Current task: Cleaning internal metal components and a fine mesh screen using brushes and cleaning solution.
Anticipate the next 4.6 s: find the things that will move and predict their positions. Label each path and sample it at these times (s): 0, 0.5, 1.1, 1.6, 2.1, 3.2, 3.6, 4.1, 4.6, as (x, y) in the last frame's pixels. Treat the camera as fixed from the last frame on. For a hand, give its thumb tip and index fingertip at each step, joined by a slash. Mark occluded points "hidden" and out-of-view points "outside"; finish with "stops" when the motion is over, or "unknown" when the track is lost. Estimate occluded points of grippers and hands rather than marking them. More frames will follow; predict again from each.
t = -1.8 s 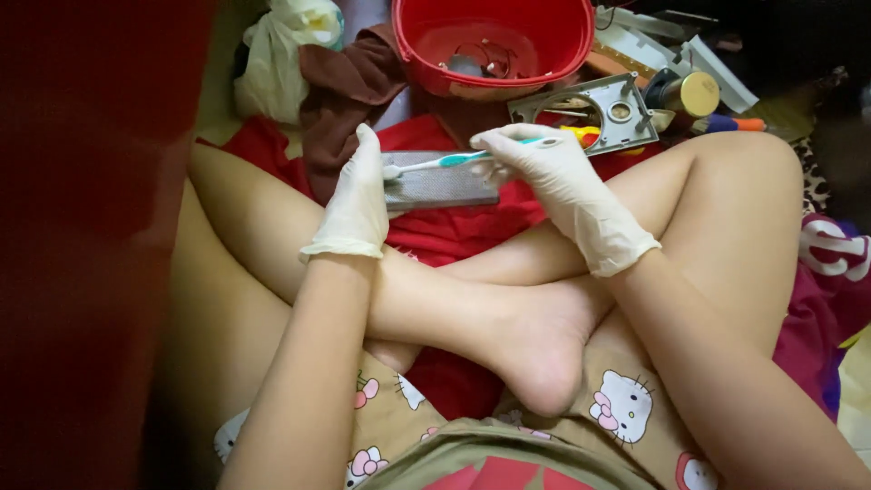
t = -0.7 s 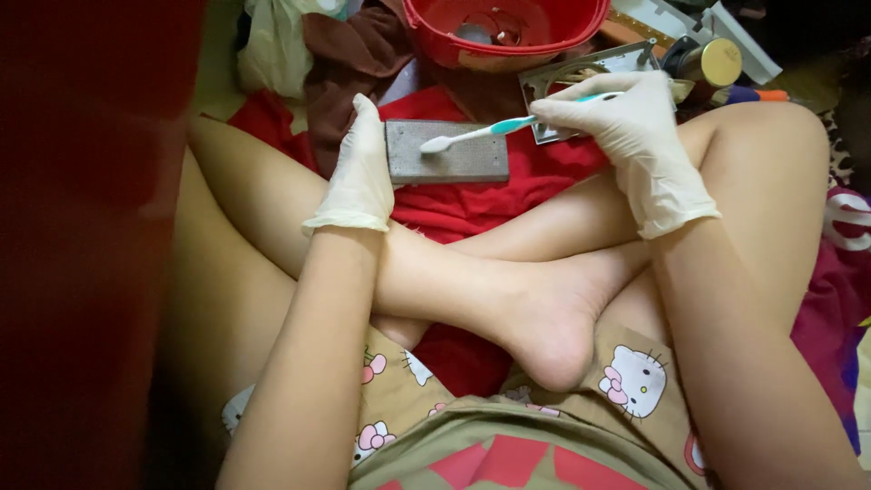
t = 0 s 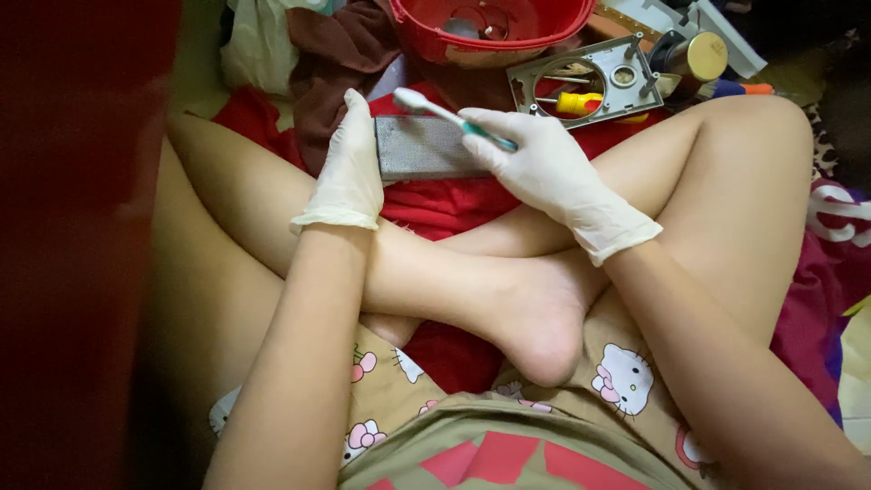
gray rectangular metal mesh screen: (434, 147) (437, 145) (437, 144) (438, 146) (439, 144) (440, 146) (438, 134) (441, 106) (427, 52)
white and teal toothbrush: (471, 128) (472, 139) (475, 127) (466, 140) (468, 141) (477, 131) (473, 143) (543, 86) (569, 78)
left hand: (354, 189)/(362, 168) (337, 123)/(367, 114) (335, 93)/(358, 108) (332, 91)/(354, 111) (323, 170)/(347, 177) (323, 108)/(353, 128) (331, 76)/(359, 99) (396, 41)/(388, 63) outside
right hand: (469, 146)/(455, 121) (468, 153)/(463, 131) (472, 142)/(466, 120) (468, 148)/(464, 126) (465, 153)/(463, 129) (475, 148)/(470, 126) (473, 156)/(473, 132) (532, 103)/(539, 83) (574, 90)/(575, 71)

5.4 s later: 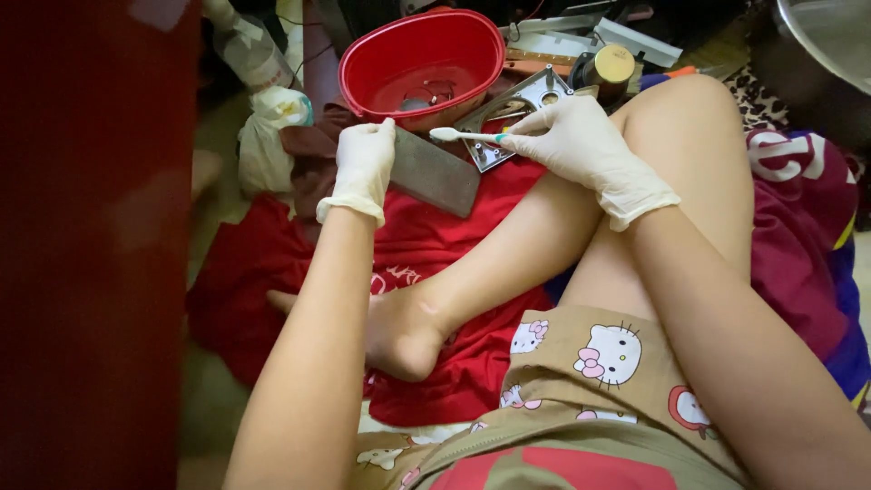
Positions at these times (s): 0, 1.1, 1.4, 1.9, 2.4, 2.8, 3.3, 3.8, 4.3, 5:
gray rectangular metal mesh screen: (427, 171) (408, 190) (407, 195) (406, 198) (410, 199) (400, 205) stops
white and teal toothbrush: (506, 139) (496, 135) (483, 173) (455, 182) (439, 185) (442, 184) (448, 186) (443, 186) (438, 203) (440, 184)
left hand: (389, 122)/(394, 135) (359, 155)/(348, 171) (352, 172)/(347, 187) (346, 183)/(352, 185) (349, 186)/(356, 189) stops
right hand: (511, 146)/(509, 133) (494, 147)/(498, 130) (483, 185)/(480, 162) (458, 194)/(450, 175) (447, 199)/(443, 179) (438, 187)/(459, 174) (440, 188)/(467, 183) (435, 190)/(464, 183) (434, 199)/(462, 190) (433, 185)/(462, 182)

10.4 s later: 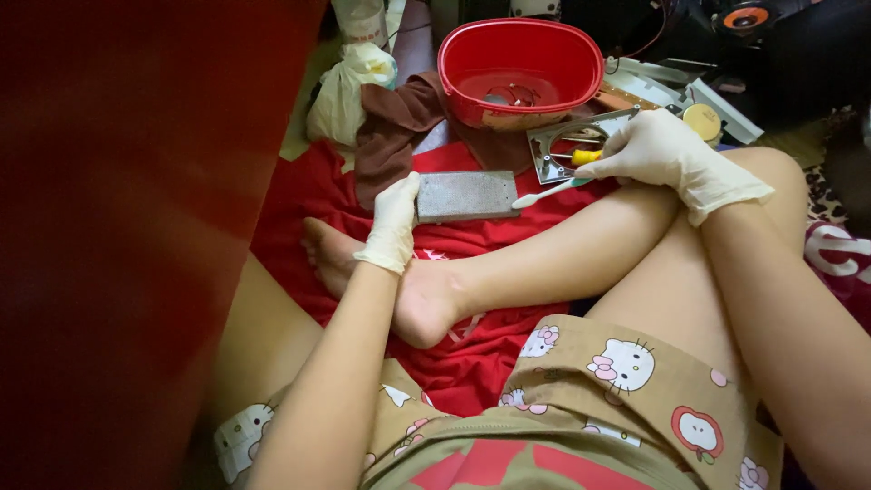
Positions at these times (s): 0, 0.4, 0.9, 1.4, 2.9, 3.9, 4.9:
gray rectangular metal mesh screen: (464, 195) (464, 196) (463, 196) (462, 196) (462, 197) (458, 193) (430, 165)
white and teal toothbrush: (577, 182) (561, 183) (561, 164) (563, 189) (560, 167) (546, 156) (524, 134)
left hand: (414, 171)/(410, 173) (414, 171)/(413, 173) (414, 172)/(412, 173) (411, 171)/(411, 173) (409, 172)/(410, 175) (416, 171)/(413, 172) (423, 175)/(394, 165)
right hand: (580, 178)/(599, 176) (565, 181)/(580, 179) (565, 164)/(586, 160) (571, 179)/(594, 176) (564, 166)/(587, 165) (550, 153)/(566, 152) (554, 137)/(534, 124)

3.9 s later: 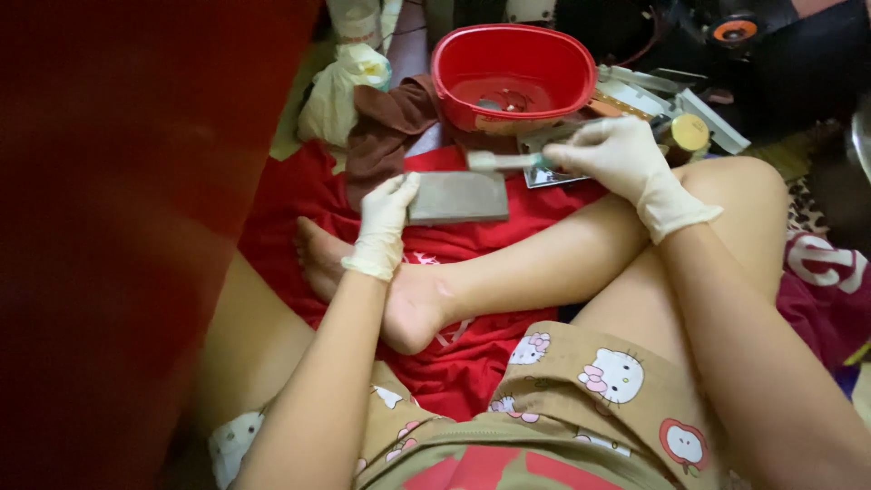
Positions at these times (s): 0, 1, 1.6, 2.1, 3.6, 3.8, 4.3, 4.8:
gray rectangular metal mesh screen: (455, 196) (428, 167) (441, 173) (433, 167) stops
white and teal toothbrush: (543, 161) (522, 139) (504, 175) (499, 189) (508, 167) (518, 152) stops
left hand: (413, 173)/(410, 174) (420, 178)/(392, 167) (448, 188)/(436, 181) (445, 182)/(431, 180) (439, 183)/(423, 182) stops
right hand: (547, 158)/(562, 157) (551, 142)/(532, 129) (535, 184)/(517, 162) (534, 197)/(516, 176) (540, 173)/(527, 152) (546, 165)/(534, 145) stops

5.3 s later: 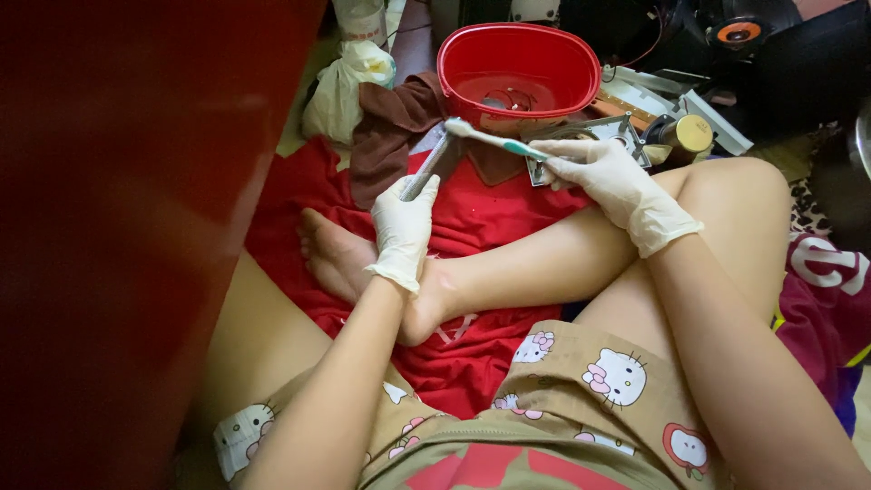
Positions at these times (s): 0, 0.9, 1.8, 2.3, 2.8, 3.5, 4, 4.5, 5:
gray rectangular metal mesh screen: (433, 163) (431, 158) (433, 166) (436, 167) (438, 170) (429, 163) (419, 161) (407, 156) (408, 157)
white and teal toothbrush: (519, 148) (513, 159) (511, 153) (510, 160) (518, 147) (509, 159) (523, 141) (518, 145) (507, 167)
left hand: (445, 177)/(426, 175) (442, 176)/(427, 175) (432, 160)/(421, 171) (429, 163)/(420, 171) (431, 168)/(422, 172) (417, 160)/(411, 168) (407, 156)/(401, 166) (385, 150)/(386, 157) (388, 149)/(389, 155)

